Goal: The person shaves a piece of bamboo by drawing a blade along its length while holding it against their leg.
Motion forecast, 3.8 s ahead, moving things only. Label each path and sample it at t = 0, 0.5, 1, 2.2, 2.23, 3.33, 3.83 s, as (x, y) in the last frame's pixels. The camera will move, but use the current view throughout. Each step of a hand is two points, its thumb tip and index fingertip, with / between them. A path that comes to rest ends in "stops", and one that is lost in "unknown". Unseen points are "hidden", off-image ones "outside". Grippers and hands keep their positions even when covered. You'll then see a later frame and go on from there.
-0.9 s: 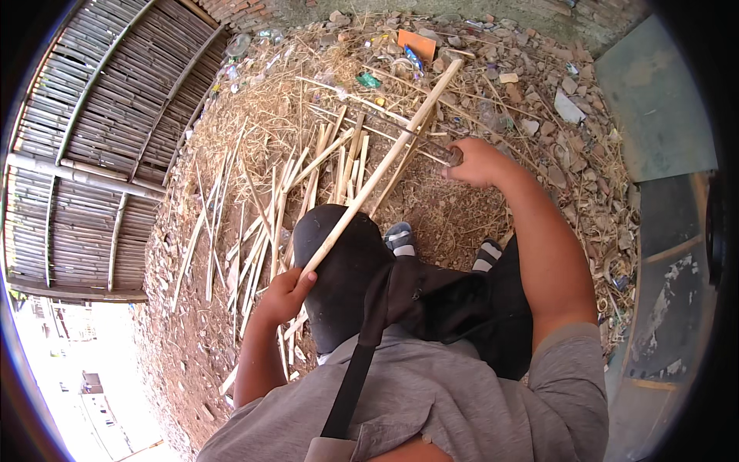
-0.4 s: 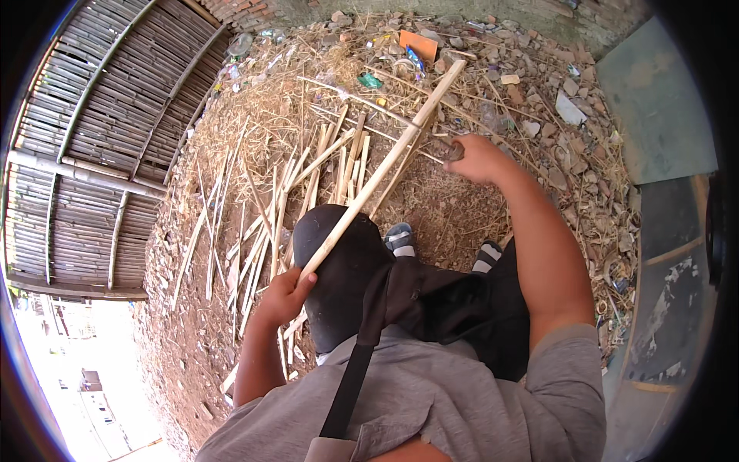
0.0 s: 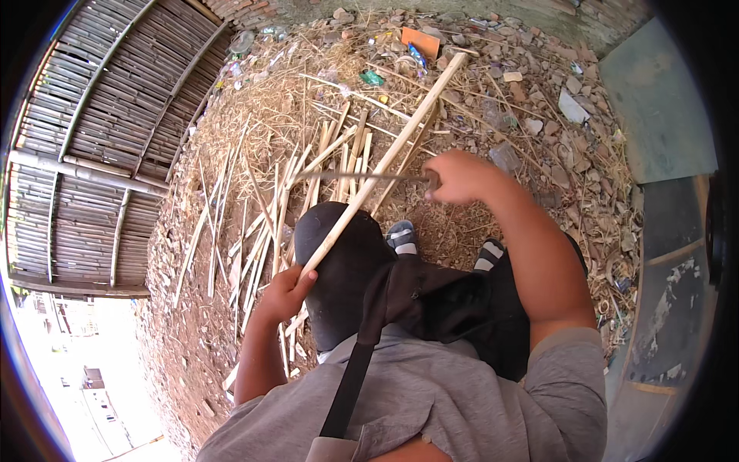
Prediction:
long bamboo strip: (383, 164) (383, 165) (384, 163) (376, 176) (377, 176) (379, 185) (375, 172)
machete with wooden handle: (369, 176) (368, 179) (364, 192) (417, 143) (418, 141) (413, 144) (421, 111)
left hand: (314, 273)/(304, 289) (313, 274)/(303, 289) (315, 274)/(303, 289) (308, 298)/(311, 315) (308, 297)/(311, 314) (314, 299)/(309, 311) (313, 301)/(309, 316)
right hand: (431, 195)/(435, 181) (431, 194)/(436, 182) (427, 201)/(430, 188) (445, 190)/(447, 168) (447, 185)/(451, 163) (440, 186)/(443, 169) (429, 166)/(435, 162)

